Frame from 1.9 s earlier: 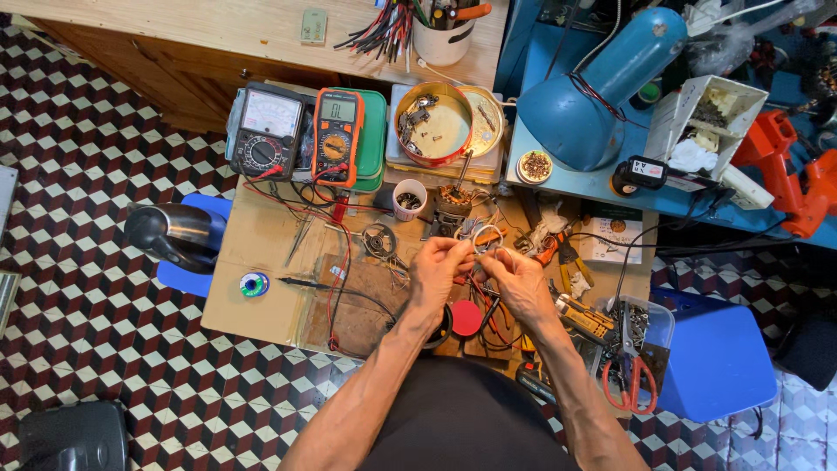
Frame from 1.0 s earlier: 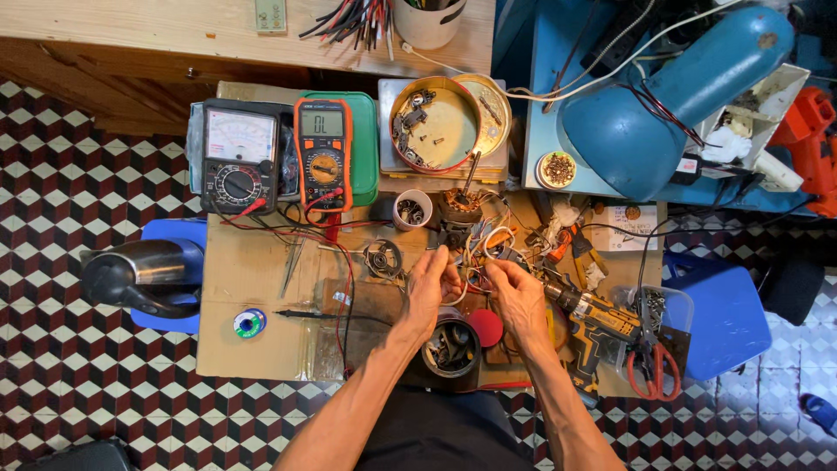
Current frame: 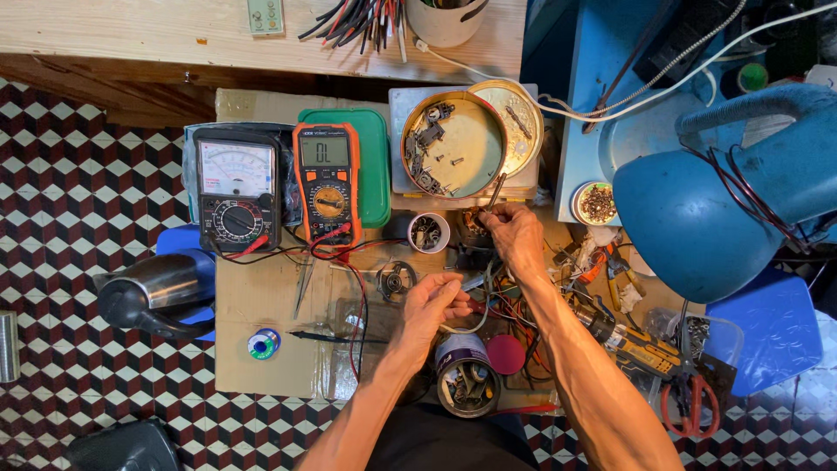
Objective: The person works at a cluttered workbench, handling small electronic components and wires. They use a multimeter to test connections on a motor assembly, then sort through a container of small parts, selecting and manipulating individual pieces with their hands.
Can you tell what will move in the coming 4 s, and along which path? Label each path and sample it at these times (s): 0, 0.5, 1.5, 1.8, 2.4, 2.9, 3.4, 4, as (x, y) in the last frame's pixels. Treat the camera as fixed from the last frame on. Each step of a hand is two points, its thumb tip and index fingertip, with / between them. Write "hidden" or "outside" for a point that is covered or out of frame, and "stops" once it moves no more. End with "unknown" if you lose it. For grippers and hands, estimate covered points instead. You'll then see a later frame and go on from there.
left hand: (454, 284)/(460, 279) (467, 279)/(471, 275) (490, 224)/(485, 223) (489, 223)/(482, 221) (558, 256)/(563, 240) (602, 278)/(606, 264) (590, 273)/(593, 253) (584, 273)/(589, 253)
right hand: (483, 215)/(492, 215) (493, 195)/(495, 201) (499, 190)/(501, 188) (501, 178)/(502, 177) (592, 257)/(583, 247) (621, 279)/(613, 264) (608, 277)/(606, 262) (602, 271)/(600, 257)

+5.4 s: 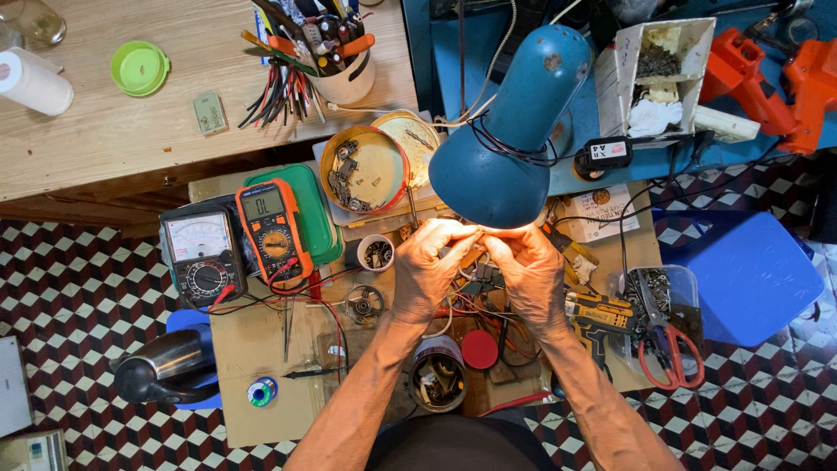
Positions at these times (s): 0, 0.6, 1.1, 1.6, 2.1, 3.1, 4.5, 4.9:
small motor with copper windings and shaft: (412, 232) (412, 232) (412, 232) (412, 232) (412, 232) (412, 232) (428, 232) (428, 224)
left hand: (474, 238)/(473, 227) (471, 245)/(467, 237) (467, 249)/(462, 242) (468, 251)/(465, 243) (470, 252)/(465, 246) (380, 249)/(373, 236) (423, 224)/(414, 218) (423, 226)/(411, 216)
right hand: (490, 241)/(492, 230) (486, 246)/(486, 237) (483, 254)/(483, 245) (484, 256)/(483, 247) (484, 257)/(484, 246) (455, 282)/(453, 280) (433, 196)/(433, 202) (419, 186)/(422, 188)

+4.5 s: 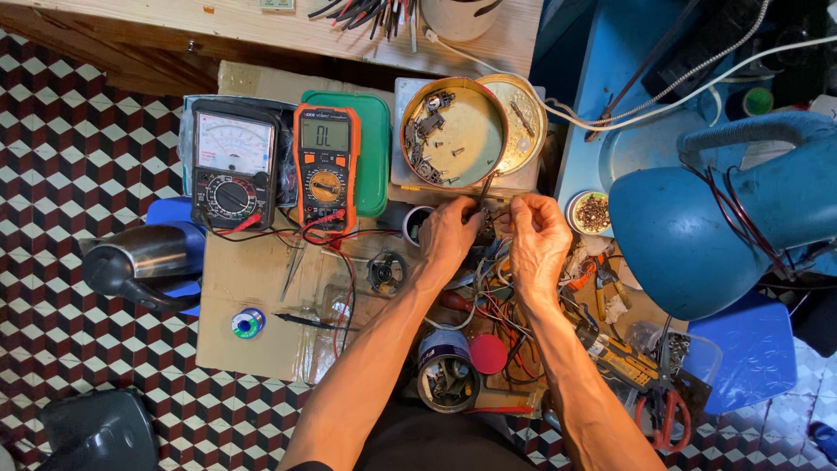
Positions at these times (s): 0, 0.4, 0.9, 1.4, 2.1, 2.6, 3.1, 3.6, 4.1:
small motor with copper windings and shaft: (483, 226) (485, 218) (484, 221) (482, 233) (479, 260) (469, 270) (475, 261) (473, 238) (482, 233)
white cable with thin wire leads: (477, 285) (477, 285) (477, 285) (477, 285) (477, 285) (477, 285) (493, 300) (497, 292) (497, 292)
crumpled stained white rag: (590, 279) (590, 279) (590, 279) (590, 279) (590, 279) (590, 279) (603, 297) (615, 315) (629, 333)
left hand: (480, 216)/(471, 204) (477, 217)/(469, 201) (480, 218)/(474, 200) (480, 231)/(476, 214) (476, 257)/(475, 243) (455, 266)/(438, 249) (461, 245)/(453, 243) (460, 216)/(442, 224) (481, 258)/(463, 235)
right hand: (518, 201)/(513, 205) (504, 181)/(503, 183) (495, 180)/(498, 180) (495, 199)/(502, 196) (484, 257)/(488, 251) (477, 283)/(483, 275) (531, 288)/(540, 276) (605, 253)/(612, 250) (644, 353)/(632, 338)

